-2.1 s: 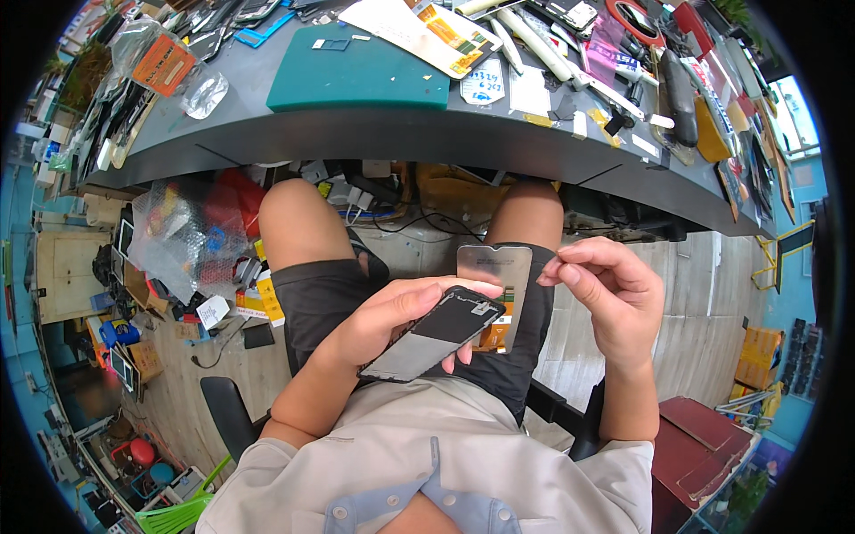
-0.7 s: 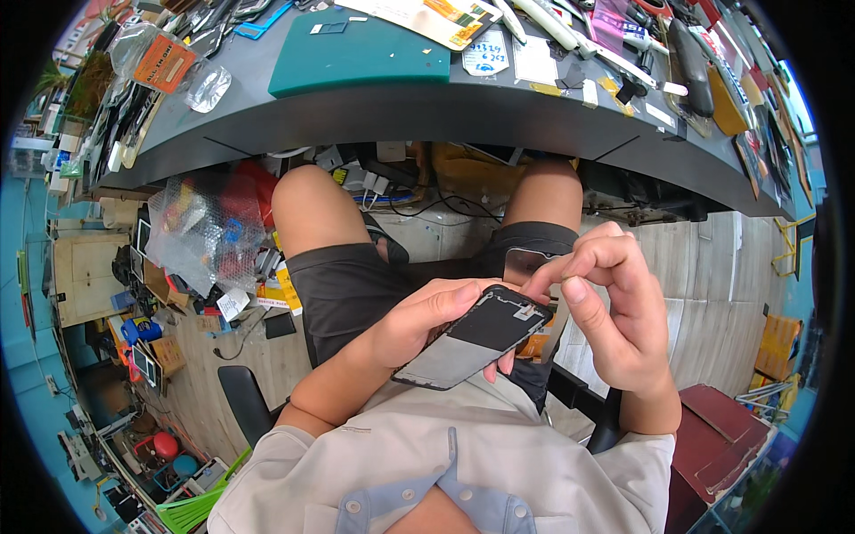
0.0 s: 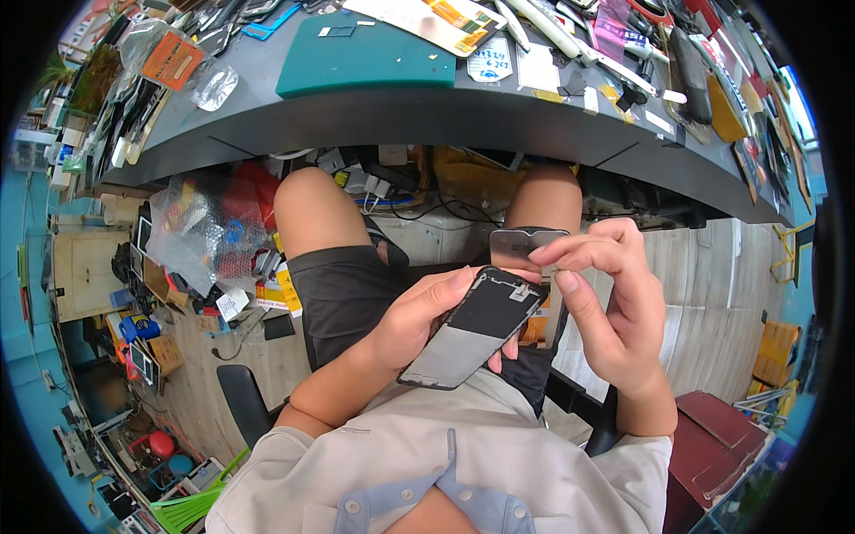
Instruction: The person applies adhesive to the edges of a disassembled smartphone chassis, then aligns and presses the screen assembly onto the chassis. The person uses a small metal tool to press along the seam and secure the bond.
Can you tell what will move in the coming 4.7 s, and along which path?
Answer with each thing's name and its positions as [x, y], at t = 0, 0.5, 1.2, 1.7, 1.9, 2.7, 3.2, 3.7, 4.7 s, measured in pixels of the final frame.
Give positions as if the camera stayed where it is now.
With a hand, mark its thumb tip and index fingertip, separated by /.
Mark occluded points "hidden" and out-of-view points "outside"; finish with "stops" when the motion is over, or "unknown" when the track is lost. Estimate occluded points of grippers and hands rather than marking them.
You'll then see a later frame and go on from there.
left hand: [462, 264]/[528, 284] [458, 263]/[521, 277] stops
right hand: [560, 281]/[566, 271] [544, 289]/[551, 272] [539, 292]/[549, 278] [567, 286]/[583, 276] [577, 278]/[576, 258] [582, 290]/[579, 269] [558, 297]/[560, 267] [537, 298]/[538, 269] [538, 289]/[537, 266]

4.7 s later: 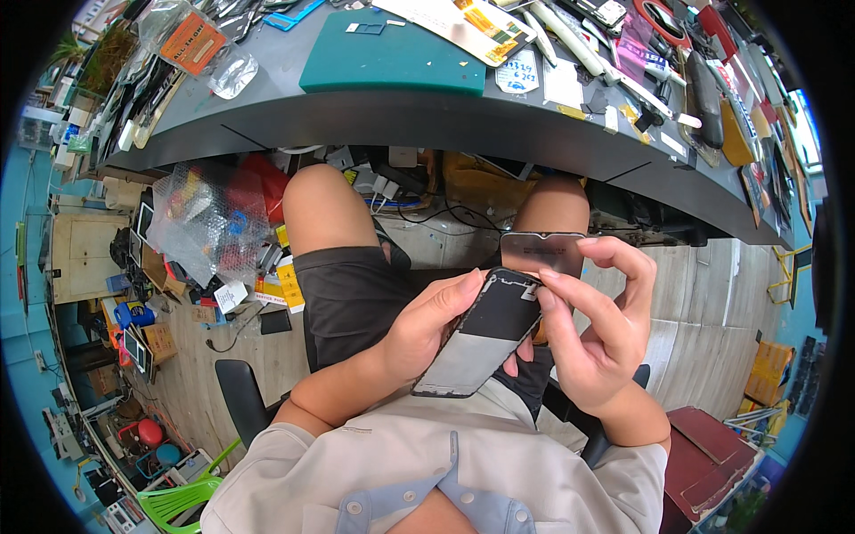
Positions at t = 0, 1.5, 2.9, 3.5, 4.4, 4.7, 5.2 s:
left hand: [469, 266]/[536, 281] [467, 267]/[536, 295] [470, 280]/[539, 303] [479, 280]/[540, 291] [481, 278]/[540, 291] [480, 276]/[540, 292] [488, 294]/[541, 291]
right hand: [550, 299]/[552, 277] [546, 303]/[550, 278] [544, 314]/[552, 287] [546, 309]/[552, 289] [564, 311]/[559, 283] stops

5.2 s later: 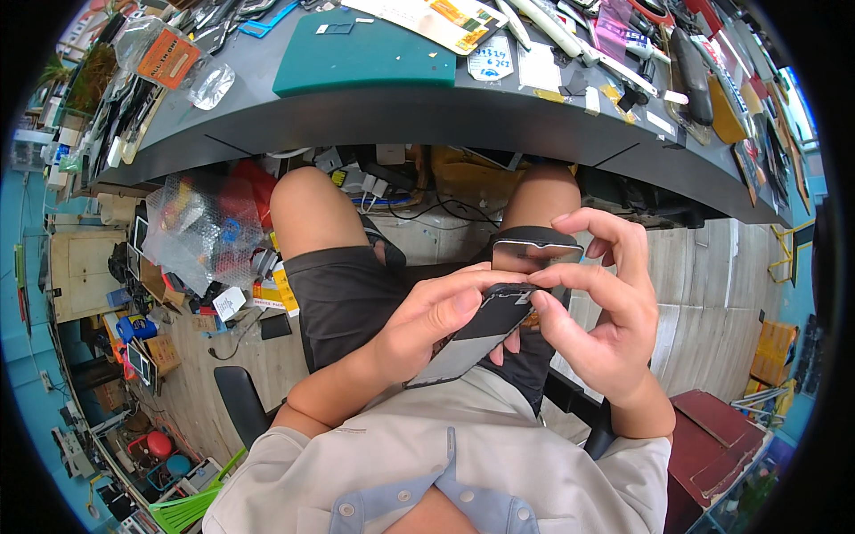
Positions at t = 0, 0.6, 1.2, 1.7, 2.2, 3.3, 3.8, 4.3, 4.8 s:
black and silver phone chassis: [474, 336] [476, 335] [481, 336] [470, 317] [451, 302] [412, 296] [410, 292] [386, 285] [385, 274]
phone screen with flat orange flex cable: [536, 259] [534, 257] [533, 262] [541, 267] [507, 236] outside outside stops
left hand: [469, 289]/[530, 282] [470, 278]/[532, 289] [467, 265]/[531, 301] [453, 243]/[525, 271] [417, 227]/[502, 239] [358, 219]/[453, 214] [361, 219]/[431, 217] [343, 217]/[400, 224] [333, 207]/[408, 198]
right hand: [549, 301]/[548, 278] [550, 311]/[550, 272] [544, 327]/[540, 284] [615, 260]/[599, 260] [554, 277]/[538, 237] [671, 5]/[666, 9] outside [503, 8]/[525, 5] outside/[512, 5]

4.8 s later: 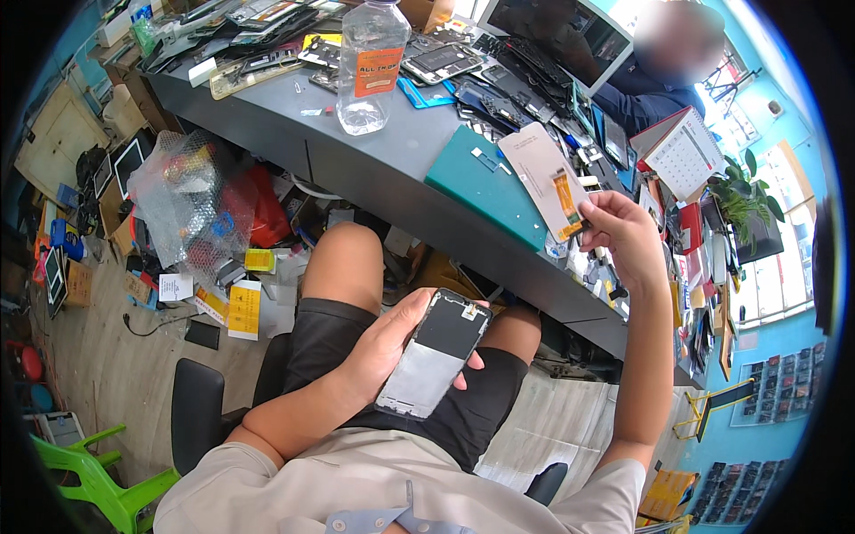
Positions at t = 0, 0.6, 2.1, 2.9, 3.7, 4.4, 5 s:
black and silver phone chassis: [433, 352] [457, 386] [450, 426] [450, 409] [446, 414] [426, 408] [426, 406]
phone screen with blue tab and orange flex cable: [548, 182] [502, 319] [519, 379] [517, 364] [531, 360] [478, 394] [475, 395]
left hand: [417, 287]/[469, 306] [459, 326]/[494, 347] [485, 397]/[498, 406] [481, 373]/[495, 387] [487, 388]/[492, 399] [474, 404]/[462, 411] [476, 402]/[463, 410]
right hand: [585, 201]/[583, 206] [525, 379]/[526, 363] [538, 360]/[550, 355] [559, 353]/[566, 334] [534, 373]/[547, 322] [486, 393]/[488, 386] [481, 400]/[488, 394]

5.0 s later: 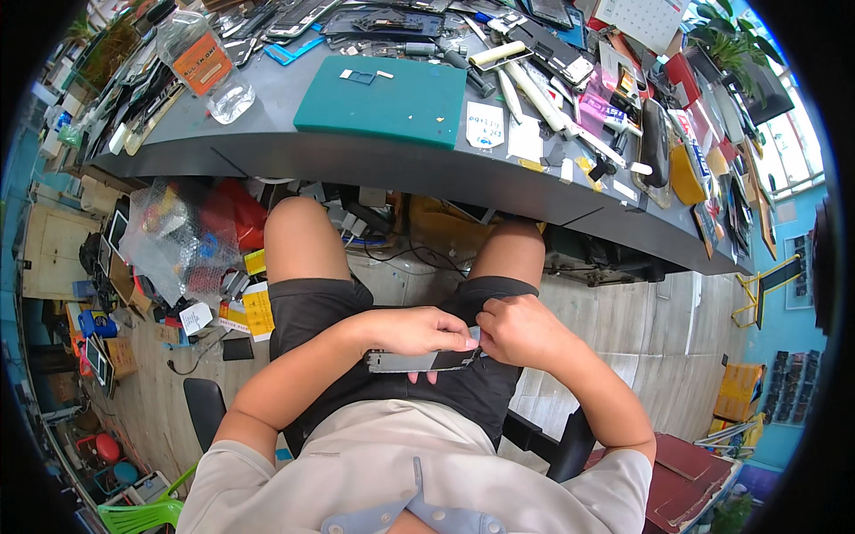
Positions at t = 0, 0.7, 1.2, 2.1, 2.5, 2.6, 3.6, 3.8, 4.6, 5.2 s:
black and silver phone chassis: [423, 360] [423, 359] [423, 359] [422, 364] [424, 364] [423, 363] [419, 362] [414, 354] [405, 344] [411, 339]
phone screen with blue tab and orange flex cable: [476, 335] [476, 339] [476, 338] [483, 343] [479, 340] [477, 339] [490, 347] [495, 335] [493, 309] [507, 274]
left hand: [474, 344]/[469, 354] [474, 343]/[468, 356] [473, 341]/[467, 354] [478, 348]/[470, 360] [478, 348]/[470, 361] [477, 348]/[468, 360] [472, 342]/[467, 355] [465, 332]/[470, 345] [443, 306]/[459, 325] [431, 284]/[464, 302]
right hand: [487, 339]/[493, 331] [485, 341]/[490, 333] [487, 338]/[487, 326] [494, 335]/[497, 328] [487, 337]/[495, 330] [487, 338]/[493, 329] [530, 279]/[521, 276] [545, 273]/[533, 269] [621, 259]/[626, 257] [568, 271]/[570, 278]

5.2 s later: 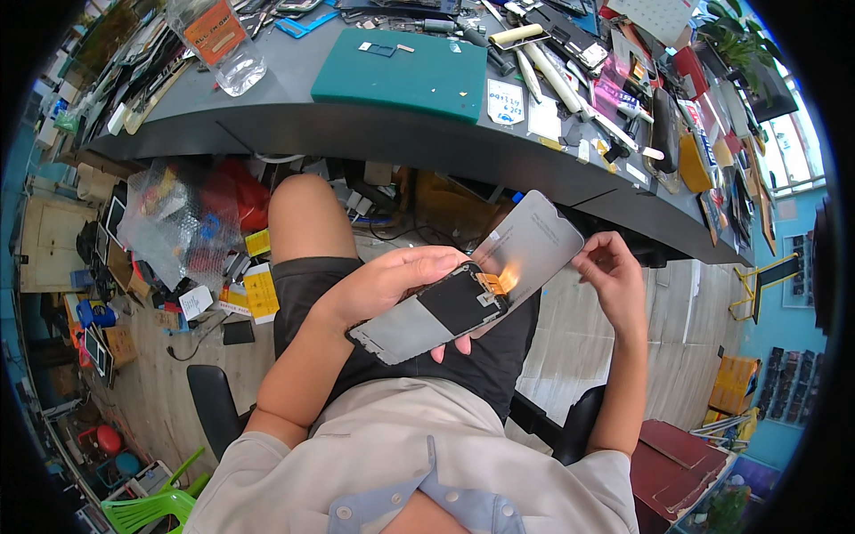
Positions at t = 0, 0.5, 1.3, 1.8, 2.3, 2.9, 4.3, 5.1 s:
black and silver phone chassis: [429, 315] [447, 322] [404, 241] [389, 210] [377, 207] [389, 213] [430, 237] [423, 228]
phone screen with blue tab and orange flex cable: [525, 250] [551, 257] [592, 224] [551, 240] [522, 246] [494, 243] [521, 214] [523, 209]
left hand: [450, 259]/[481, 278] [461, 256]/[503, 285] [357, 176]/[436, 184] [308, 166]/[382, 129] [294, 178]/[356, 132] [314, 183]/[353, 137] [382, 197]/[375, 156] [362, 187]/[365, 148]
right hand: [579, 251]/[580, 258] [561, 328]/[535, 214] [604, 262]/[576, 185] [537, 291]/[539, 205] [505, 302]/[514, 216] [487, 298]/[506, 203] [521, 272]/[502, 205] [547, 223]/[501, 193]

